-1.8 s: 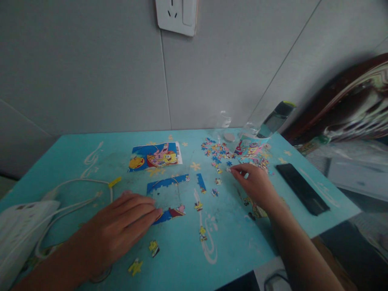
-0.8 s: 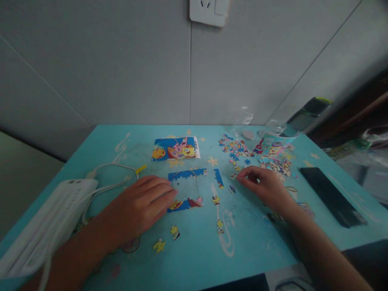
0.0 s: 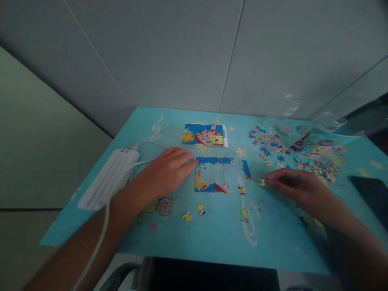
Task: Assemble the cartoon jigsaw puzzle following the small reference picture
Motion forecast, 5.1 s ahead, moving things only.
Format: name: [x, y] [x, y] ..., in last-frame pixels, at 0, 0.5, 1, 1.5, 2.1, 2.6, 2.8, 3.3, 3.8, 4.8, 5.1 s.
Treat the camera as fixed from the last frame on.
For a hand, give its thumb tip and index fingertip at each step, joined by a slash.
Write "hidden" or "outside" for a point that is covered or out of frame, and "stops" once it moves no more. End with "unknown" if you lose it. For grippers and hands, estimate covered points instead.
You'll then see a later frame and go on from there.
white and yellow puzzle piece: [261, 183] [263, 190] [269, 203] stops
yellow puzzle piece with dark stripe: [242, 190] [242, 190] [242, 190] [242, 190] [242, 190] [242, 190] [242, 190] [243, 190] [241, 191] [248, 183] [248, 180]
left hand: [191, 169]/[197, 165] [191, 168]/[201, 161] [201, 179]/[208, 168] [199, 173]/[205, 166] [198, 170]/[205, 159] [226, 167]/[233, 161] [230, 173]/[233, 167] [213, 173]/[219, 166] [215, 186]/[224, 179] [217, 189]/[229, 183] [220, 191]/[231, 186]
right hand: [268, 182]/[266, 182] [271, 191]/[267, 192] [275, 202]/[268, 199] [246, 189]/[242, 183] [248, 179]/[243, 166] [259, 184]/[251, 172] [270, 192]/[267, 189] [246, 196]/[238, 191] [245, 197]/[240, 191] [251, 187]/[248, 183] [251, 186]/[246, 180]

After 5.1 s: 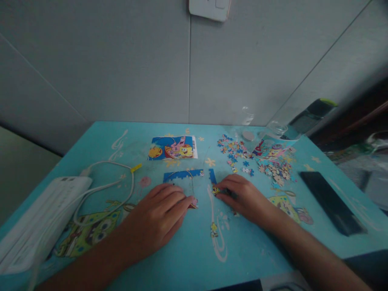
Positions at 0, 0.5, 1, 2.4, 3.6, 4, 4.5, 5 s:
white and yellow puzzle piece: [236, 213] [236, 213] [236, 213] [236, 213] [236, 213] [210, 205] [203, 203] [217, 205]
yellow puzzle piece with dark stripe: [216, 190] [216, 192] [214, 202] [216, 211] stops
left hand: [185, 209]/[196, 202] [183, 210]/[196, 203] [183, 209]/[194, 201] [173, 193]/[181, 184] stops
right hand: [219, 196]/[215, 190] [219, 197]/[217, 192] [217, 206]/[216, 201] [174, 242]/[173, 231] [241, 218]/[238, 213] [215, 213]/[214, 205] [206, 209]/[205, 202] [222, 210]/[220, 205]

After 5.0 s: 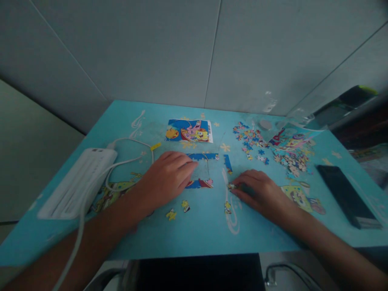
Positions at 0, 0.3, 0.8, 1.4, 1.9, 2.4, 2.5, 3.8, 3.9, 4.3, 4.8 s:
yellow puzzle piece: [172, 215] [172, 215] [172, 215] [185, 208] [210, 178] [208, 181] [208, 184] [226, 173] stops
left hand: [191, 173]/[198, 166] [191, 170]/[196, 164] [191, 168]/[194, 164] [192, 171]/[197, 165] [207, 186]/[207, 185] [205, 176]/[207, 184] [205, 179]/[205, 188] [203, 185]/[209, 183] stops
right hand: [235, 192]/[233, 187] [232, 198]/[229, 193] [185, 223]/[183, 216] [189, 214]/[188, 215] [211, 184]/[208, 174] [213, 187]/[205, 177] [214, 189]/[205, 178] [230, 177]/[227, 170] [231, 177]/[228, 169] [230, 176]/[227, 172] [230, 181]/[227, 180]

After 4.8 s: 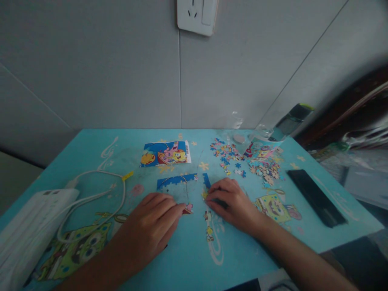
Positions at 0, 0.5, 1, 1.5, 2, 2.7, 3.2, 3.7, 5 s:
yellow puzzle piece with dark stripe: [219, 209] [219, 209] [219, 209] [219, 209] [219, 209] [218, 208] [207, 206] [199, 206] [195, 207]
left hand: [179, 215]/[188, 210] [178, 215]/[187, 213] [177, 215]/[186, 211] [169, 206]/[177, 198] [170, 207]/[177, 200] [172, 207]/[180, 201] [177, 210]/[184, 205] [178, 213]/[185, 206] [180, 218]/[187, 213]
right hand: [210, 202]/[208, 201] [236, 173]/[230, 171] [234, 175]/[229, 173] [236, 173]/[232, 172] [225, 202]/[222, 198] [223, 214]/[220, 208] [212, 213]/[209, 205] [202, 212]/[201, 204] [199, 214]/[198, 206]

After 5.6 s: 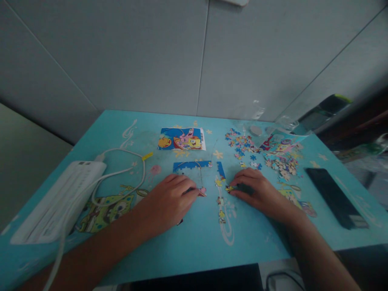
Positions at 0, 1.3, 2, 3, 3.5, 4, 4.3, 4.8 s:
left hand: [195, 198]/[202, 194] [177, 176]/[181, 172] stops
right hand: [234, 193]/[231, 188] [233, 189]/[228, 187] [231, 182]/[223, 175] [232, 175]/[226, 169] [245, 169]/[239, 167] [240, 183]/[236, 179] [239, 186]/[237, 182] [240, 185]/[235, 178]

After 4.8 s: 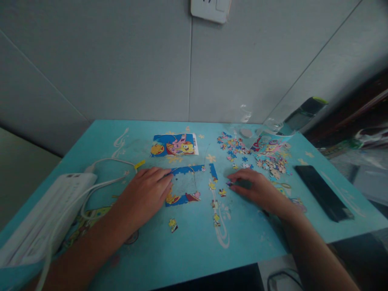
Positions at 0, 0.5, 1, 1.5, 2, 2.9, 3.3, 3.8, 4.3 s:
yellow puzzle piece with dark stripe: [222, 192] [222, 192] [222, 192] [222, 192] [222, 192] [221, 188] [212, 178] [215, 180] [223, 192]
blue puzzle piece: [230, 184] [231, 184] [224, 183] [222, 184] [221, 184] hidden hidden hidden [221, 185]
left hand: [170, 184]/[175, 178] [169, 184]/[174, 177] [170, 184]/[176, 178] [178, 191]/[185, 185] [179, 193]/[187, 187] [189, 199]/[196, 196] [192, 201]/[201, 199] stops
right hand: [233, 186]/[228, 180] [232, 186]/[229, 184] [228, 186]/[221, 180] [228, 186]/[224, 183] [227, 187]/[222, 184] [223, 193]/[222, 189] [212, 182]/[210, 178] [217, 185]/[215, 180] [229, 192]/[223, 192]

